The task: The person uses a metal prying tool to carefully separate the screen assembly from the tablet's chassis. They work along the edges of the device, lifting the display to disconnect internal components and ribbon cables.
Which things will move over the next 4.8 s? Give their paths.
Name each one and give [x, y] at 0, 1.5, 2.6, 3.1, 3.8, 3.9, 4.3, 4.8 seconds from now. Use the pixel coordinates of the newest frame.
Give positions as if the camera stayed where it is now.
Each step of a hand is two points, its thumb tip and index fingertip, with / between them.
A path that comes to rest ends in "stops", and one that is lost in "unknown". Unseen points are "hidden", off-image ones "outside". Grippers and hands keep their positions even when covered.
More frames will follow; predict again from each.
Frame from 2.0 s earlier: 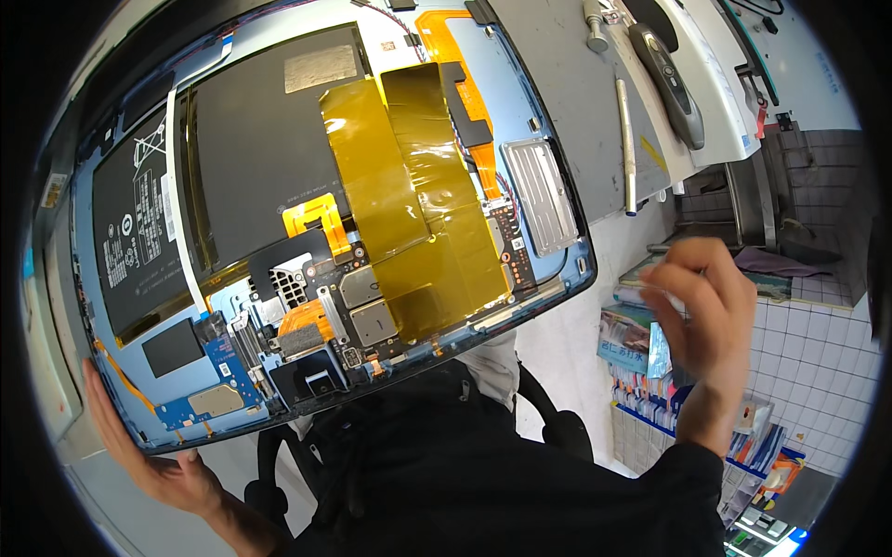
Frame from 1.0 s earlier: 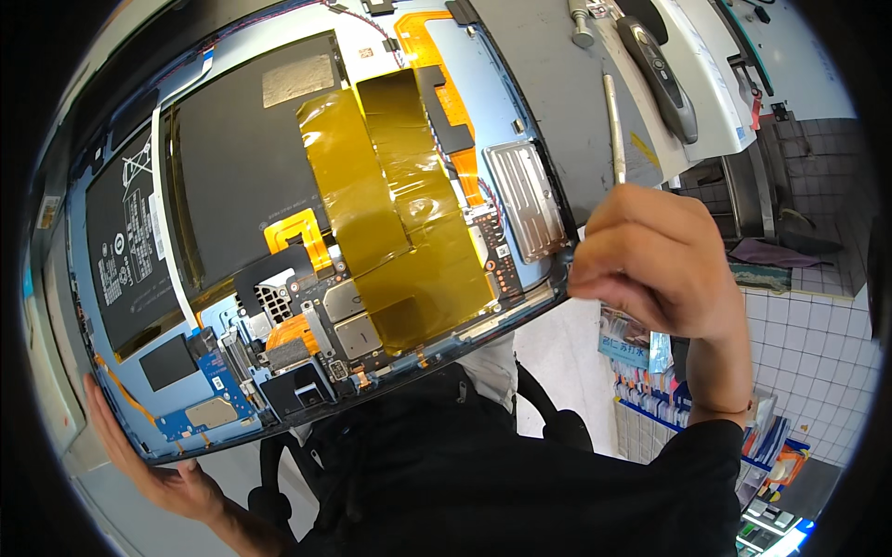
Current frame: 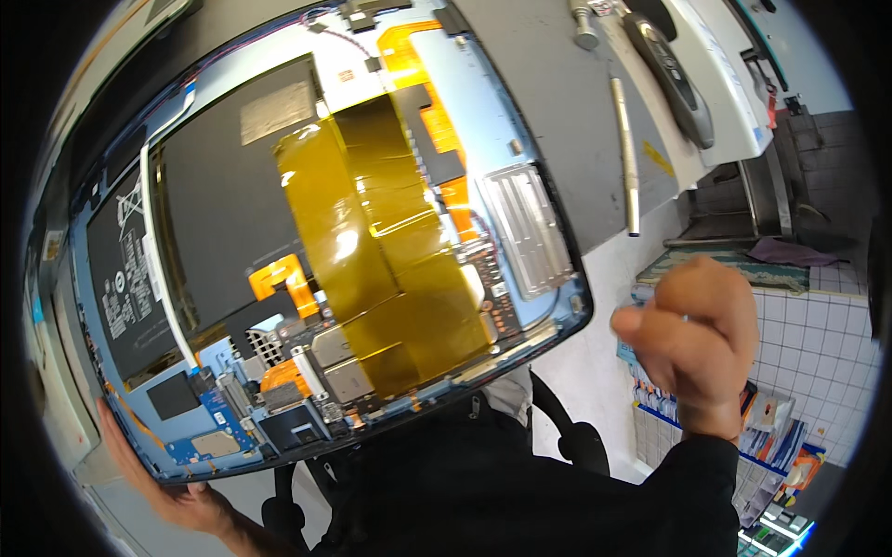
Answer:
opened blue tablet: [268, 244] [249, 279] [257, 277] [260, 272] [255, 272] [253, 270] hidden hidden
left hand: [198, 474]/[104, 416] [222, 452]/[114, 403] [224, 454]/[114, 401] [217, 462]/[114, 404] stops
right hand: [612, 342]/[617, 322] [399, 435]/[393, 443] [395, 454]/[369, 442] [474, 415]/[465, 409] [540, 385]/[531, 368] [526, 401]/[505, 381] [518, 403]/[485, 387] [546, 395]/[495, 378]

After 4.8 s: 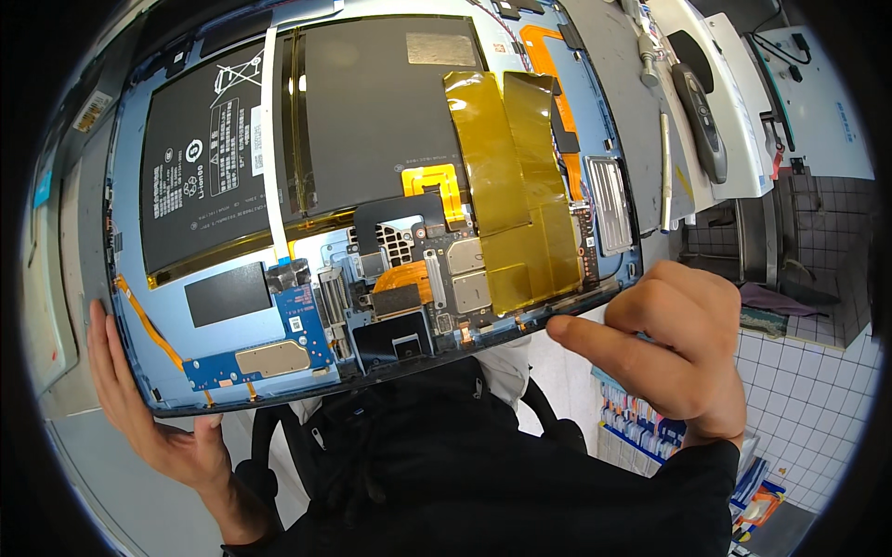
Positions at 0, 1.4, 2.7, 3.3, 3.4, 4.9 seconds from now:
right hand: [597, 343]/[572, 314] [579, 319]/[544, 319] [509, 363]/[505, 338] [488, 373]/[477, 349] [505, 371]/[491, 343] [636, 320]/[664, 316]

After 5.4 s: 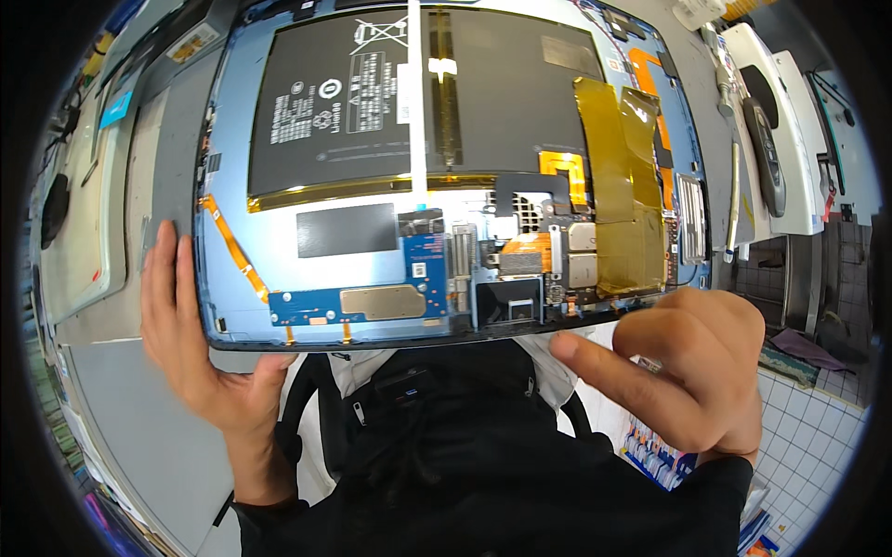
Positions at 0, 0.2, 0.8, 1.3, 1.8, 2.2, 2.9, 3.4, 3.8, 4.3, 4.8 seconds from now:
metal prying tool: [736, 196] [736, 196] [736, 196] [736, 196] [736, 196] [736, 196] [759, 381] [592, 460] [644, 404] [632, 334] [630, 327]
opened blue tablet: [452, 167] [466, 164] [482, 167] [488, 167] [478, 167] [448, 153] [451, 157] stops
left hand: [309, 337]/[179, 236] [317, 337]/[186, 231] [323, 339]/[193, 233] [323, 341]/[193, 233] [318, 339]/[188, 233] [285, 338]/[176, 238] [466, 490]/[459, 453] [529, 475]/[539, 438] [480, 433]/[507, 401] [401, 373]/[462, 335] [363, 354]/[434, 330]
right hand: [600, 360]/[565, 339] [585, 341]/[566, 318] [508, 358]/[519, 350] [527, 354]/[535, 355] [563, 343]/[571, 340] [604, 332]/[638, 318] [756, 397]/[771, 385] [652, 463]/[648, 460] [681, 401]/[672, 382] [680, 345]/[667, 301] [679, 341]/[665, 295]

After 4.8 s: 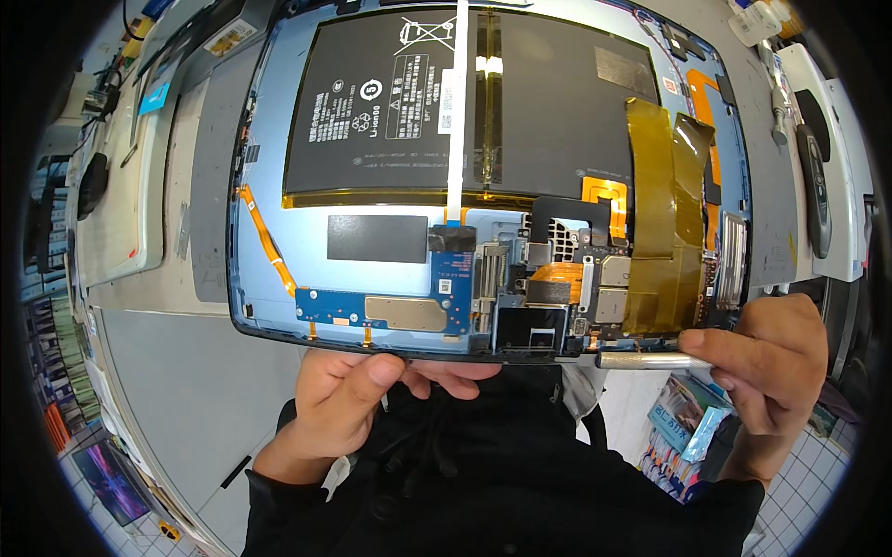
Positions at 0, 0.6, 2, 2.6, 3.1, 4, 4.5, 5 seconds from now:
metal prying tool: [649, 361] [625, 360] [604, 357] [569, 357] [553, 356] [516, 350] [484, 347] [563, 340]
opened blue tablet: [493, 171] [502, 172] [510, 169] [518, 168] [525, 166] [533, 162] [541, 162] [528, 162]
left hand: [382, 359]/[457, 338] [388, 358]/[457, 335] [391, 351]/[459, 325] [400, 348]/[467, 330] [416, 357]/[479, 342] [422, 357]/[483, 336] [420, 355]/[482, 327] [420, 354]/[474, 334]
right hand: [696, 382]/[689, 334] [681, 378]/[664, 335] [663, 375]/[641, 332] [635, 385]/[607, 334] [628, 376]/[595, 335] [597, 371]/[558, 329] [565, 369]/[519, 324] [638, 358]/[602, 312]

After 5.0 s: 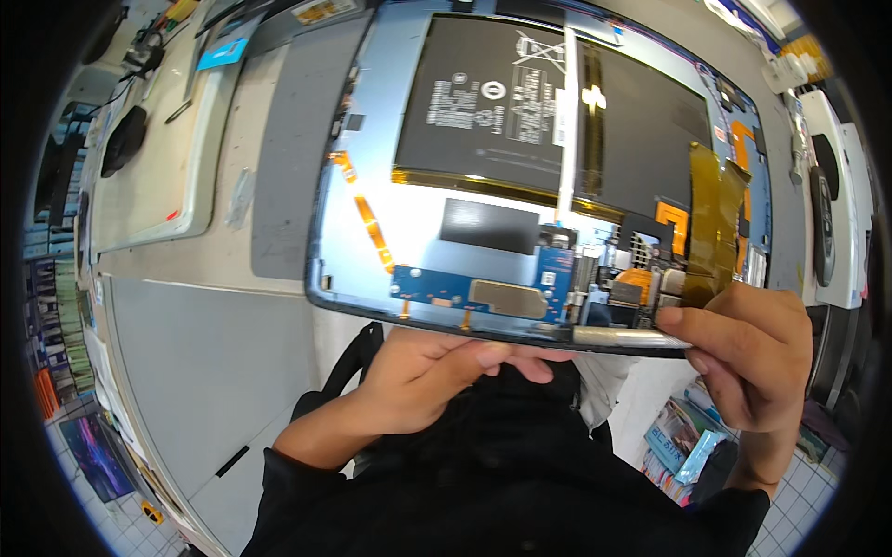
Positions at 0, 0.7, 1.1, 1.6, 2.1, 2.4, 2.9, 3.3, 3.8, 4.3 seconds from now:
metal prying tool: [626, 337] [679, 359] [680, 357] [691, 353] [661, 353] [672, 358] [679, 364] [671, 363] [658, 360] [650, 355]
opened blue tablet: [594, 181] [583, 183] [579, 184] [573, 185] [571, 185] [570, 185] [574, 182] [577, 184] [583, 185] [592, 186]
left hand: [503, 344]/[539, 331] [496, 346]/[519, 318] [488, 347]/[518, 323] [483, 348]/[510, 324] unknown
right hand: [682, 355]/[664, 313] [713, 370]/[714, 342] [722, 372]/[713, 340] [738, 360]/[723, 333] [714, 362]/[698, 337] [718, 373]/[705, 341] [729, 386]/[716, 348] [718, 385]/[706, 347] [708, 388]/[695, 344] [703, 376]/[682, 337]

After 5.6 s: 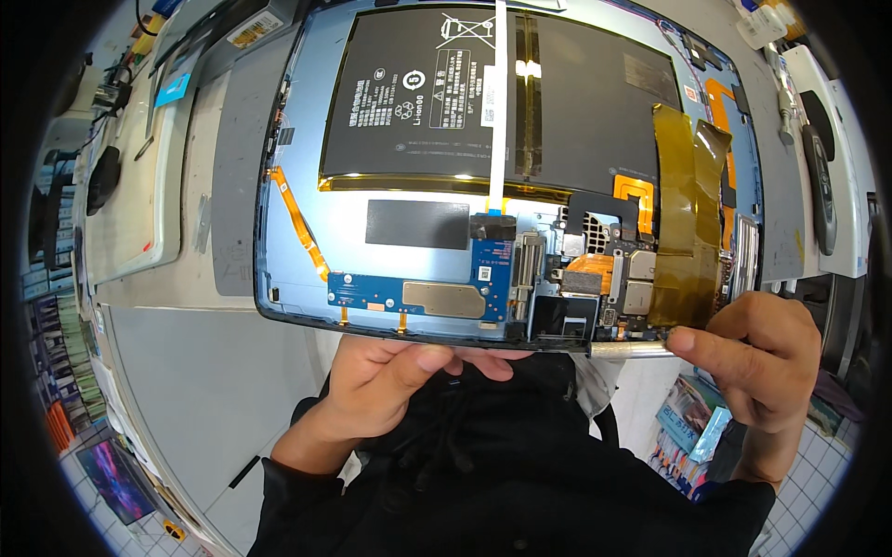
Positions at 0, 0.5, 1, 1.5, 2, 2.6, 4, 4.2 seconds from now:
metal prying tool: [634, 350] [610, 347] [582, 344] [576, 341] [557, 341] [529, 335] [439, 321] [444, 338]
opened blue tablet: [531, 167] [527, 164] [513, 162] [508, 161] [499, 162] [489, 158] [482, 144] [479, 131]
left hand: [437, 349]/[488, 320] [449, 345]/[493, 316] [452, 347]/[499, 321] [460, 348]/[506, 310] [469, 360]/[510, 311] [467, 350]/[519, 329] [482, 348]/[530, 332] [468, 392]/[498, 365]
right hand: [692, 369]/[672, 334] [669, 360]/[647, 335] [652, 356]/[616, 333] [641, 358]/[606, 328] [625, 355]/[587, 329] [611, 350]/[552, 321] [542, 334]/[451, 299] [545, 357]/[457, 318]

